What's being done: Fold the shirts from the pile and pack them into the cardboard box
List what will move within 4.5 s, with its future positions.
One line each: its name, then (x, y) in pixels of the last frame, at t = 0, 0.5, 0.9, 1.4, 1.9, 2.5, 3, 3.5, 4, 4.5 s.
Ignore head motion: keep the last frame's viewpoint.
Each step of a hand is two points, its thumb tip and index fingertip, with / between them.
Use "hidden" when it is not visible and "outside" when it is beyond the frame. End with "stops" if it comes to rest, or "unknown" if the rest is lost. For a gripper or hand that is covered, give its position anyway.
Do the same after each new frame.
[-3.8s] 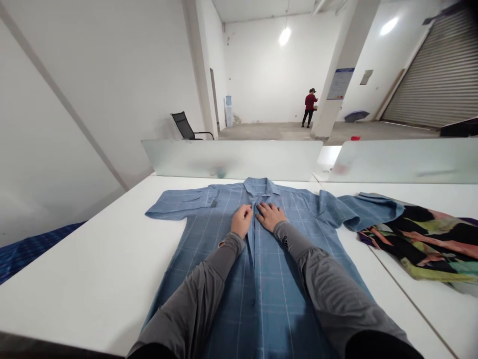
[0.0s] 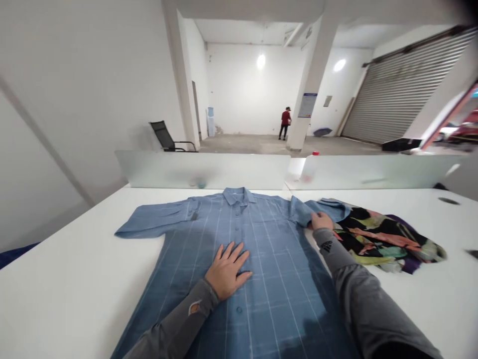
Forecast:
blue checked shirt: (239, 264) (240, 258) (240, 260) (238, 259) stops

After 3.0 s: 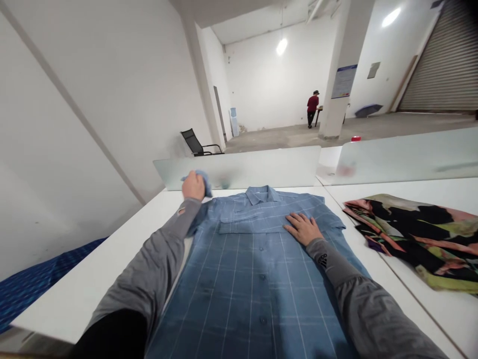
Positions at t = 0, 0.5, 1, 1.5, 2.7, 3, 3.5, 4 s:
blue checked shirt: (261, 259) (261, 260) (263, 262) (263, 260) (265, 269) (263, 265) (262, 276) (262, 276)
left hand: (199, 176)/(202, 179) (224, 207)/(224, 203) unknown
right hand: (286, 224)/(285, 217) (297, 216)/(305, 201) (305, 214)/(303, 208) (316, 217)/(308, 213) (293, 219)/(294, 210) (290, 236)/(291, 225) outside outside

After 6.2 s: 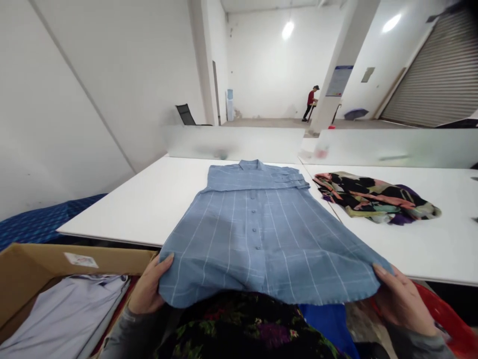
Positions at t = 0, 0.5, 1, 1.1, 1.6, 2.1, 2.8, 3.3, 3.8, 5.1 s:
blue checked shirt: (255, 224) (257, 197) (255, 192) (254, 192) (253, 218) (249, 231) (248, 226) (252, 219) (224, 215) (223, 230)
left hand: (176, 255)/(181, 251) (183, 182)/(182, 178) (214, 183)/(213, 180) (215, 201)/(219, 191) (202, 228)/(215, 222) (235, 194)/(237, 188) (238, 200)/(237, 192) (256, 228)/(259, 211) (237, 274)/(246, 241) (183, 203)/(184, 205)

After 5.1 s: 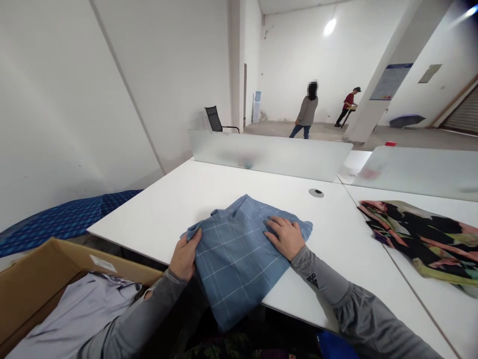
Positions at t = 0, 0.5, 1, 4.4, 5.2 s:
blue checked shirt: (240, 254) (233, 253) (228, 249) hidden hidden
black floral shirt: (426, 237) (426, 237) (426, 237) (294, 257) (321, 224)
left hand: (203, 227)/(203, 226) (190, 231)/(190, 229) unknown
right hand: (266, 231)/(266, 223) (262, 229)/(263, 218) (275, 239)/(283, 228) (320, 225)/(321, 217) unknown

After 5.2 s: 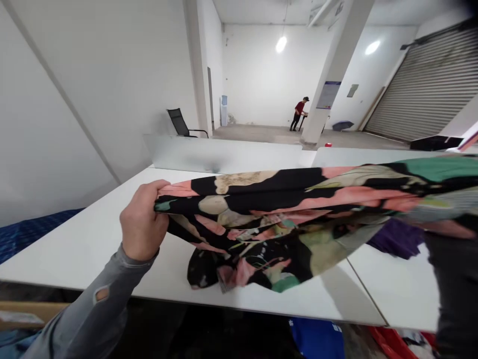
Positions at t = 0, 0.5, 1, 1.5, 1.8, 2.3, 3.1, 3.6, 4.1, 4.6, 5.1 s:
black floral shirt: (276, 219) (247, 228) (233, 236) (235, 229) (237, 256) (247, 251) (239, 237) (243, 244) (248, 245) (249, 236) (246, 236)
left hand: (165, 198)/(170, 184) (132, 177)/(140, 170) (192, 211)/(190, 202) (181, 276)/(186, 281) (199, 336)/(192, 334) (241, 285)/(242, 260) (216, 171)/(212, 171) (224, 199)/(222, 190) (233, 198)/(234, 190) (235, 195)/(235, 188) (219, 220)/(220, 210)

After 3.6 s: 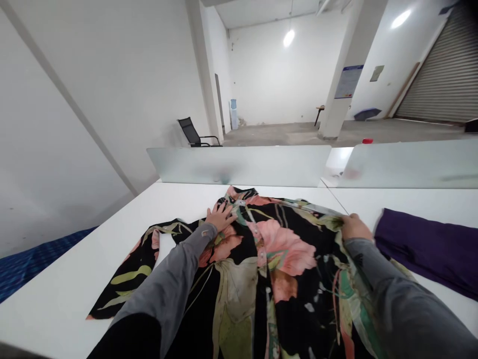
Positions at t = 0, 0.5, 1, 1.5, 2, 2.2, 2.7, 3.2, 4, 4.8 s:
black floral shirt: (261, 274) (268, 278) (268, 264) (265, 271) (267, 287) (269, 290) (266, 296) (265, 301) (266, 312) (268, 294)
left hand: (235, 217)/(233, 206) (246, 218)/(246, 207) (248, 213)/(247, 203) (229, 250)/(230, 235) outside outside outside outside outside (203, 278)/(204, 256)
right hand: (341, 222)/(335, 219) (284, 222)/(283, 210) (285, 208)/(287, 202) (283, 283)/(279, 255) outside outside outside outside outside (350, 305)/(336, 278)

